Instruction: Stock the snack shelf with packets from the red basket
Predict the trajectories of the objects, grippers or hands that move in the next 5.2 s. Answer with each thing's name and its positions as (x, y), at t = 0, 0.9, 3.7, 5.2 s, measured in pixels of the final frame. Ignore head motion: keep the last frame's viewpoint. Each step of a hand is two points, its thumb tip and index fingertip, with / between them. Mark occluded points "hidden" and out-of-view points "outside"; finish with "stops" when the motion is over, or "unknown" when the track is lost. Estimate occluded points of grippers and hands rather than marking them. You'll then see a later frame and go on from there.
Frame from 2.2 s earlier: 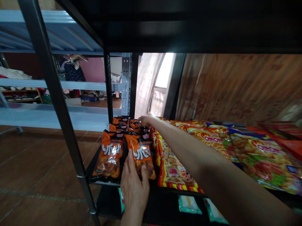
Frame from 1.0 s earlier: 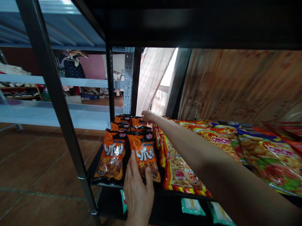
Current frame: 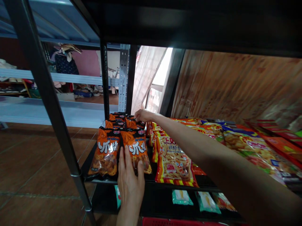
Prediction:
orange and black snack bag: (136, 150) (134, 148) (135, 144) (137, 145)
left hand: (138, 162)/(127, 146) (134, 163)/(139, 147) (141, 159)/(137, 143) (142, 159)/(140, 144)

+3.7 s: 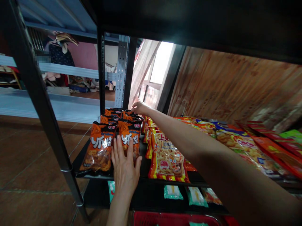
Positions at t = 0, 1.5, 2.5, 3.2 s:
left hand: (135, 155)/(132, 139) (136, 155)/(134, 140) (119, 171)/(126, 157) (128, 205)/(130, 186)

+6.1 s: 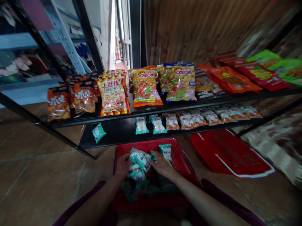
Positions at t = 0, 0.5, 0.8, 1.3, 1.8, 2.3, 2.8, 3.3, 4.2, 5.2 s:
teal and white snack packet: (141, 159) (139, 165) (139, 168) (136, 165) (137, 161) (146, 160) (154, 165) (158, 165) (154, 162) (159, 159)
left hand: (130, 159)/(132, 155) (127, 158)/(124, 157) (127, 157)/(125, 158) (127, 153)/(125, 156) (127, 150)/(128, 152) (137, 168)/(136, 167) (149, 175)/(149, 178) (151, 173)/(150, 178) (147, 169)/(146, 171) (152, 175)/(151, 174)
right hand: (149, 160)/(149, 153) (147, 171)/(147, 166) (149, 176)/(148, 172) (145, 178)/(145, 173) (146, 173)/(146, 169) (156, 155)/(155, 151) (157, 150)/(156, 150) (158, 147)/(158, 148) (159, 148)/(159, 148) (164, 145)/(163, 141)

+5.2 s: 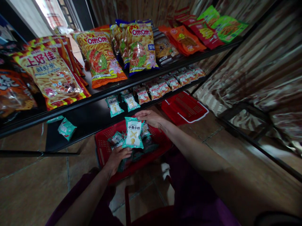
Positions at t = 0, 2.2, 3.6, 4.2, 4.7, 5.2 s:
teal and white snack packet: (134, 133) (115, 137) (119, 140) (120, 133) (118, 135) (119, 137)
right hand: (137, 119)/(136, 115) (126, 136)/(129, 134) (130, 130)/(133, 131) (131, 127)/(136, 128) (127, 135)/(132, 133) (125, 136)/(130, 134)

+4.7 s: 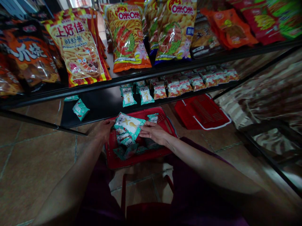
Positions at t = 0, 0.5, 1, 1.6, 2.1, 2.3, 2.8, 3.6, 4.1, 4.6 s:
teal and white snack packet: (129, 125) (132, 128) (133, 125) (126, 128) (124, 125) (124, 123) (125, 123) (129, 123) (129, 122) (132, 116)
right hand: (140, 127)/(144, 127) (139, 127)/(143, 127) (139, 126)/(144, 127) (137, 138)/(131, 139) (136, 137)/(132, 135) (136, 129)/(141, 123) (135, 128)/(141, 127) (132, 135)/(137, 135) (132, 134)/(137, 134) (133, 130)/(138, 131)

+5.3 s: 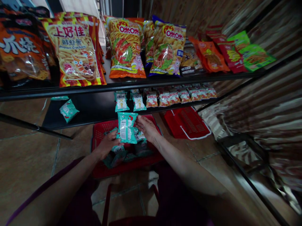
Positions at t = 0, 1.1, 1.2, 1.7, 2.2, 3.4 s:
teal and white snack packet: (127, 127) (130, 126) (132, 126) (129, 125) (123, 123) (120, 128)
left hand: (124, 141)/(125, 132) (131, 139)/(130, 143) (132, 139)/(130, 143) (129, 139)/(126, 145) (124, 138)/(124, 140) (117, 127)/(120, 128)
right hand: (139, 116)/(138, 118) (141, 116)/(143, 119) (142, 116)/(144, 118) (142, 115)/(143, 117) (125, 134)/(128, 125) (127, 131)/(127, 133)

